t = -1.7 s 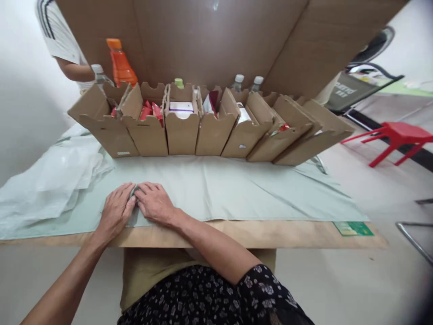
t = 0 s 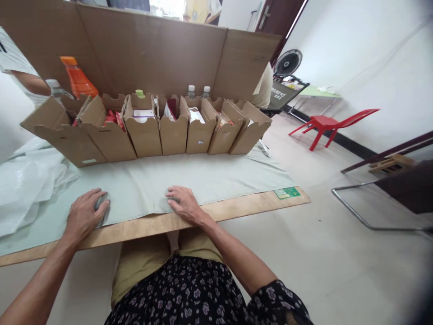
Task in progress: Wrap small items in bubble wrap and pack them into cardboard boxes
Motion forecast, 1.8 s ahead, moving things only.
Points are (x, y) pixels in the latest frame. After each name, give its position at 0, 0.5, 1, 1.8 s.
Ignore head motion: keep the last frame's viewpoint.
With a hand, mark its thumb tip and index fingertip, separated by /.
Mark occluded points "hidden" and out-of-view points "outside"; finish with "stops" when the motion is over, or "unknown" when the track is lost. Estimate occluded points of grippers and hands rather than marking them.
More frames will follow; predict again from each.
cardboard box holding a flat white carton: (251, 128) (249, 128) (233, 134) (200, 146)
left hand: (106, 200)/(106, 194) (109, 201)/(107, 196) (108, 203)/(107, 197) (118, 196)/(118, 188)
right hand: (170, 200)/(167, 195) (259, 134)/(259, 120) unknown

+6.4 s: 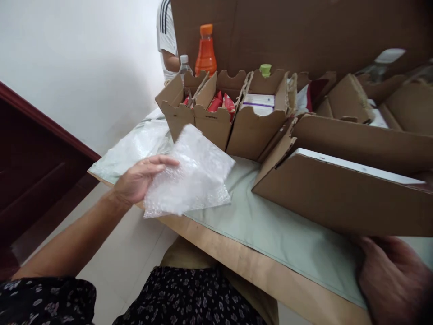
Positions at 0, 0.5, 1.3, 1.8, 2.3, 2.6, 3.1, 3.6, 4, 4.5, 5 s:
clear bubble wrap sheet: (196, 170) (272, 264) (272, 264) (268, 262) (292, 273) (285, 261) (284, 262) (275, 262) (273, 261) (278, 271) (283, 257)
clear bubble wrap sheet: (177, 190) (183, 199) (195, 200) (205, 200) (202, 183) (137, 136) hidden hidden hidden hidden hidden
left hand: (167, 168)/(175, 164) (234, 221)/(247, 211) unknown
right hand: (351, 229)/(359, 233) (358, 238)/(363, 232) (379, 246)/(382, 235) (317, 254)/(308, 225) (343, 246)/(337, 254) (335, 242)/(333, 248) (337, 252)/(330, 252) (287, 251)/(286, 230) outside/(347, 295) outside/(315, 317) (330, 287)/(336, 313)

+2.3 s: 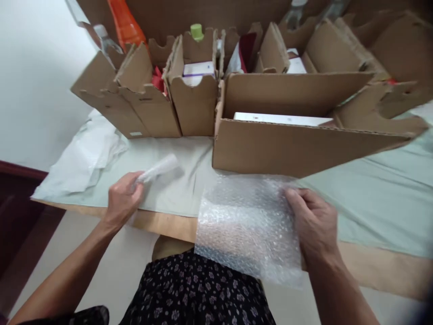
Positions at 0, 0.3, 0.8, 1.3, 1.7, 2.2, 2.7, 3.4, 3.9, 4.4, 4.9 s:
clear bubble wrap sheet: (249, 227) (244, 219) (240, 222) (237, 223) (238, 222) (241, 229) (243, 216) (242, 217) (224, 217) (217, 218) (220, 221)
clear bubble wrap sheet: (154, 173) (56, 142) hidden hidden hidden hidden hidden hidden hidden hidden hidden
left hand: (137, 181)/(142, 174) (63, 153)/(58, 150) (215, 214)/(227, 206) (238, 224)/(243, 200) (208, 231)/(222, 212) (197, 245)/(218, 237) (208, 210)/(197, 220) (208, 203)/(200, 207) (200, 184)/(201, 172) (208, 227)/(219, 220) (204, 252)/(217, 248)
right hand: (285, 190)/(283, 198) (281, 189)/(281, 194) (282, 197)/(278, 199) (246, 210)/(244, 192) (303, 250)/(293, 228) (289, 267)/(270, 255) (280, 227)/(287, 245) (272, 212)/(279, 211) (256, 248)/(258, 224) (236, 259)/(224, 242) (245, 275)/(242, 239)

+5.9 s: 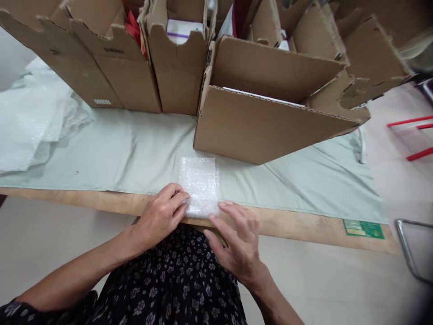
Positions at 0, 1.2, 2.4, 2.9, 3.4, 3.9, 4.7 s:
clear bubble wrap sheet: (200, 187) (198, 195) (404, 23) (230, 66) (220, 89) (221, 96) (220, 101)
left hand: (184, 202)/(190, 201) (199, 206)/(204, 194) (209, 114)/(216, 109) stops
right hand: (209, 222)/(208, 211) (210, 205)/(205, 195) unknown

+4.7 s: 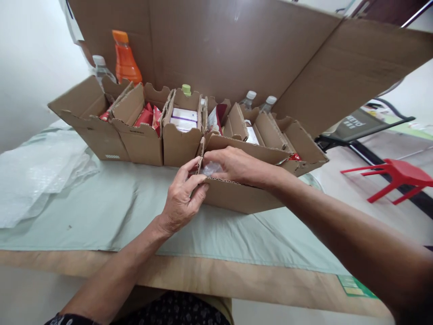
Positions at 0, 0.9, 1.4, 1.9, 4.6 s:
cardboard box holding a flat white carton: (244, 181) (245, 180) (236, 179) (225, 194) (283, 243)
clear bubble wrap sheet: (212, 169) (210, 167) (210, 167) (190, 188) (283, 278)
left hand: (205, 184)/(210, 180) (197, 190)/(204, 171) (211, 199)/(204, 174) (196, 225)/(185, 197) (238, 269)/(242, 240)
right hand: (204, 175)/(200, 170) (285, 165)/(279, 163) (267, 201)/(266, 188) (270, 233)/(270, 205) unknown

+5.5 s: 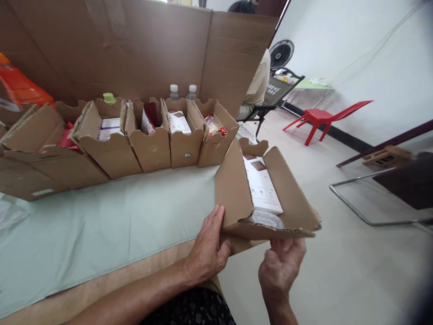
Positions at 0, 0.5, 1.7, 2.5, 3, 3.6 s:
cardboard box holding a flat white carton: (260, 197) (269, 195) (258, 153) (251, 140) (247, 135) (241, 129)
clear bubble wrap sheet: (267, 218) (278, 216) hidden hidden hidden hidden
left hand: (225, 244)/(224, 208) (233, 238)/(236, 206) (236, 236)/(242, 211) (235, 235)/(242, 213) stops
right hand: (266, 241)/(292, 221) (247, 226)/(304, 220) (263, 176)/(262, 167) (251, 162)/(252, 155) (245, 156)/(245, 149) (245, 139)/(246, 124)

